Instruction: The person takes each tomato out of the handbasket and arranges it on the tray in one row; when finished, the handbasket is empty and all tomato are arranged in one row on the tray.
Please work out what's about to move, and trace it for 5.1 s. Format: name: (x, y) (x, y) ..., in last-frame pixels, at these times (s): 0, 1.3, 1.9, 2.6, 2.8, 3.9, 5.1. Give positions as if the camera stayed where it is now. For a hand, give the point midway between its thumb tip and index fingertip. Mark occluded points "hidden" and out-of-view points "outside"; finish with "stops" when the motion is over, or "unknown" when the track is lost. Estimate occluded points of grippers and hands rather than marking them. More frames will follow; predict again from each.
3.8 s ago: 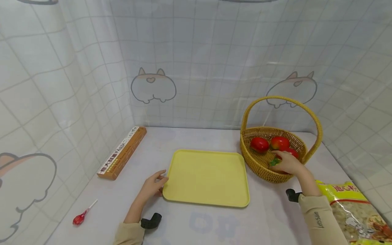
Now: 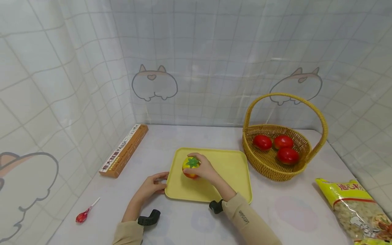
red and yellow tomato with green stem: (192, 167) (180, 169) stops
right hand: (180, 163) (171, 169) (170, 169) (181, 162) (186, 159) (220, 146) (270, 137)

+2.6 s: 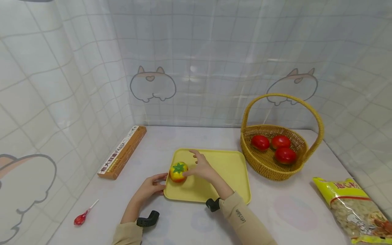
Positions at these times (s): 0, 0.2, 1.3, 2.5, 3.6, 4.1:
red and yellow tomato with green stem: (285, 156) (285, 156) (285, 156) (285, 156) (276, 154) (277, 154)
right hand: (180, 163) (185, 160) (219, 146) (268, 137) (273, 143) (270, 150)

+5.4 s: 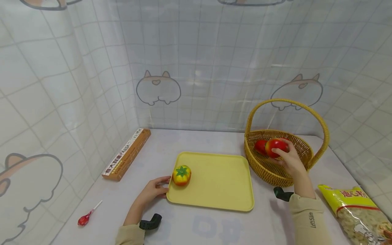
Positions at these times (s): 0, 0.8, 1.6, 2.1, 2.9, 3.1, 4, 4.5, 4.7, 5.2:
red and yellow tomato with green stem: (277, 148) (268, 146) (255, 146) (236, 152) (212, 165) (208, 168) (201, 174) stops
right hand: (272, 143) (264, 144) (251, 145) (233, 151) (206, 163) (203, 165) (194, 171) (193, 172) (193, 172) (196, 169)

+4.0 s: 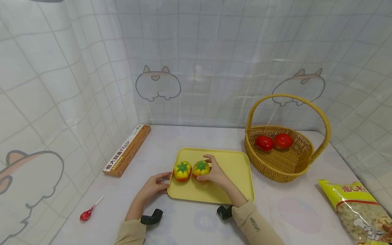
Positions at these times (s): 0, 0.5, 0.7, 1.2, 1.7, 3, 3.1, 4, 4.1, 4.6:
right hand: (195, 167) (194, 168) (194, 168) (197, 165) (207, 157) (237, 147) (240, 146) (258, 138) (259, 137) (260, 133)

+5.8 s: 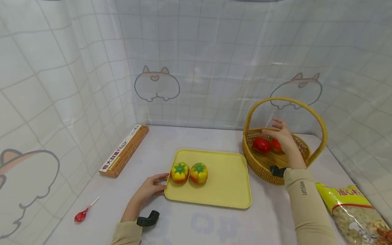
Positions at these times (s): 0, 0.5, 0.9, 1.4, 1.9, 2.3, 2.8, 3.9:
red and yellow tomato with green stem: (262, 146) (262, 146) (262, 146) (262, 146) (262, 145) (262, 144) (261, 138) (265, 128)
right hand: (266, 124) (264, 124) (261, 128) (254, 135) (253, 140) (253, 143) (256, 135) (262, 124)

